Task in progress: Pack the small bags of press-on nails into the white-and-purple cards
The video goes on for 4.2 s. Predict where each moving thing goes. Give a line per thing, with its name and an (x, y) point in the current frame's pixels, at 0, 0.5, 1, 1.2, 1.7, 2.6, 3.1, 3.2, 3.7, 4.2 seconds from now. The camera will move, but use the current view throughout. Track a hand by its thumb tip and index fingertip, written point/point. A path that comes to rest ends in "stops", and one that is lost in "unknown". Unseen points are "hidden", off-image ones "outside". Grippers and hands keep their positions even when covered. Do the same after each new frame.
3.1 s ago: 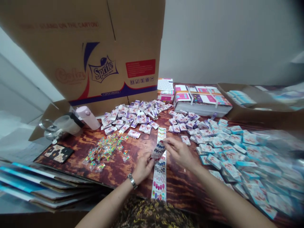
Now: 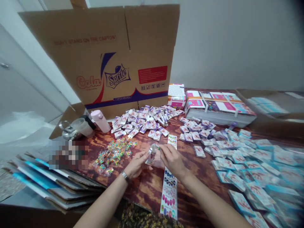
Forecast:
white-and-purple card box: (152, 155) (154, 162) (152, 175) (152, 173) (153, 172) (158, 171) (160, 166) (159, 165) (157, 166) (156, 168)
left hand: (150, 153)/(155, 155) (152, 161)/(152, 166) (154, 164)/(156, 175) (154, 162)/(156, 173) (153, 160)/(157, 170) (154, 176)/(159, 163) (155, 175)/(161, 165) (155, 173)/(159, 163) (155, 172)/(159, 162) (154, 173)/(155, 159)
right hand: (162, 152)/(157, 146) (162, 163)/(158, 165) (163, 176)/(159, 169) (161, 171)/(158, 164) (161, 173)/(158, 166) (161, 169)/(159, 165) (161, 166)/(158, 159) (164, 166)/(159, 159) (161, 166)/(158, 160) (160, 166)/(156, 164)

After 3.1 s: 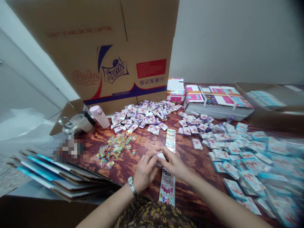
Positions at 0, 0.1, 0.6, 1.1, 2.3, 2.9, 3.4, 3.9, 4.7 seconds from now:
nail sticker sheet: hidden hidden hidden hidden (171, 157) (171, 157) (171, 148) (168, 161) (156, 163)
left hand: (154, 166)/(160, 157) (154, 165)/(158, 155) (154, 164)/(158, 155) (154, 165)/(154, 151) (169, 174)/(170, 162) (171, 173)/(167, 156) (167, 157)/(169, 156) (165, 154)/(167, 155) (147, 161)/(148, 156)

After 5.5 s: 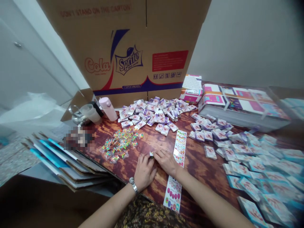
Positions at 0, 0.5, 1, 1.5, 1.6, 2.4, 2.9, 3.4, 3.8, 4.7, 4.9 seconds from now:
small bag of colorful press-on nails: (150, 157) (153, 160) (156, 162) (168, 145) (166, 145) (170, 150) (171, 157) hidden hidden hidden hidden
white-and-purple card box: (165, 130) (165, 130) (165, 139) (160, 146) (160, 147) (165, 151) (167, 156) stops
left hand: (155, 168)/(156, 158) (155, 144)/(157, 141) (166, 145)/(165, 141) (160, 149)/(159, 146) (159, 150)/(159, 145) (160, 157)/(167, 151) (162, 159)/(171, 150) (161, 161)/(168, 150) (162, 161)/(169, 150) (164, 161)/(170, 151) (163, 161)/(167, 149)
right hand: (156, 157)/(153, 156) (154, 157)/(152, 155) (161, 162)/(159, 162) (171, 147)/(169, 148) (169, 146)/(168, 149) (171, 153)/(171, 154) (174, 160)/(173, 161) (172, 159)/(169, 154) (171, 156)/(166, 150) (172, 155)/(169, 149) (171, 154)/(168, 151)

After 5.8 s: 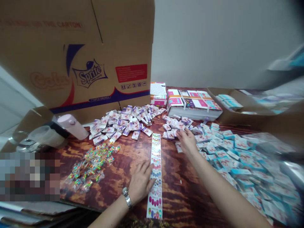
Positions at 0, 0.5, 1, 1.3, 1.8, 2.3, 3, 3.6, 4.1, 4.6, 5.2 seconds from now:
nail sticker sheet: (156, 165) (156, 165) (153, 159) (149, 169) (147, 170) (143, 169) (139, 168) (137, 172) hidden hidden hidden
small bag of colorful press-on nails: hidden hidden hidden hidden (116, 149) (115, 149) (132, 166) (132, 165) (132, 164) (149, 144) (148, 158)
white-and-purple card box: (135, 135) (135, 135) (135, 135) (135, 135) (135, 135) (135, 135) (135, 135) (135, 135) (135, 134) (137, 148) (140, 161)
left hand: (154, 179)/(154, 164) (154, 186)/(153, 169) (149, 168)/(151, 163) (147, 164)/(146, 162) (149, 174)/(149, 165) (126, 157)/(127, 152) (136, 183)/(140, 176) (133, 185)/(137, 177) (139, 140)/(138, 135) (136, 148)/(137, 147) (135, 157)/(139, 156)
right hand: (178, 130)/(179, 127) (157, 171)/(153, 158) (159, 155)/(155, 154) (154, 177)/(147, 178) (151, 168)/(146, 163) (149, 170)/(148, 172) (144, 165)/(140, 167) (141, 173)/(137, 173) (138, 169)/(135, 170) (152, 146)/(148, 143) (149, 155)/(148, 158)

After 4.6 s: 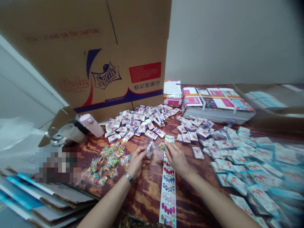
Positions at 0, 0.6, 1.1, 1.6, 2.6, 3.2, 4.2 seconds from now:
small bag of colorful press-on nails: (162, 147) (161, 162) (160, 167) hidden hidden hidden hidden
white-and-purple card box: (150, 149) (153, 163) (151, 167) (156, 169) (161, 165) (157, 168) (157, 166)
left hand: (148, 150)/(150, 149) (148, 159)/(152, 159) (148, 158)/(151, 163) (155, 176)/(156, 161) (154, 176)/(161, 166) (153, 175)/(158, 163) (155, 172)/(155, 156)
right hand: (166, 149)/(162, 145) (162, 159)/(161, 161) (162, 167)/(156, 161) (160, 166)/(160, 162) (161, 169)/(156, 160) (161, 166)/(158, 160) (161, 172)/(155, 161)

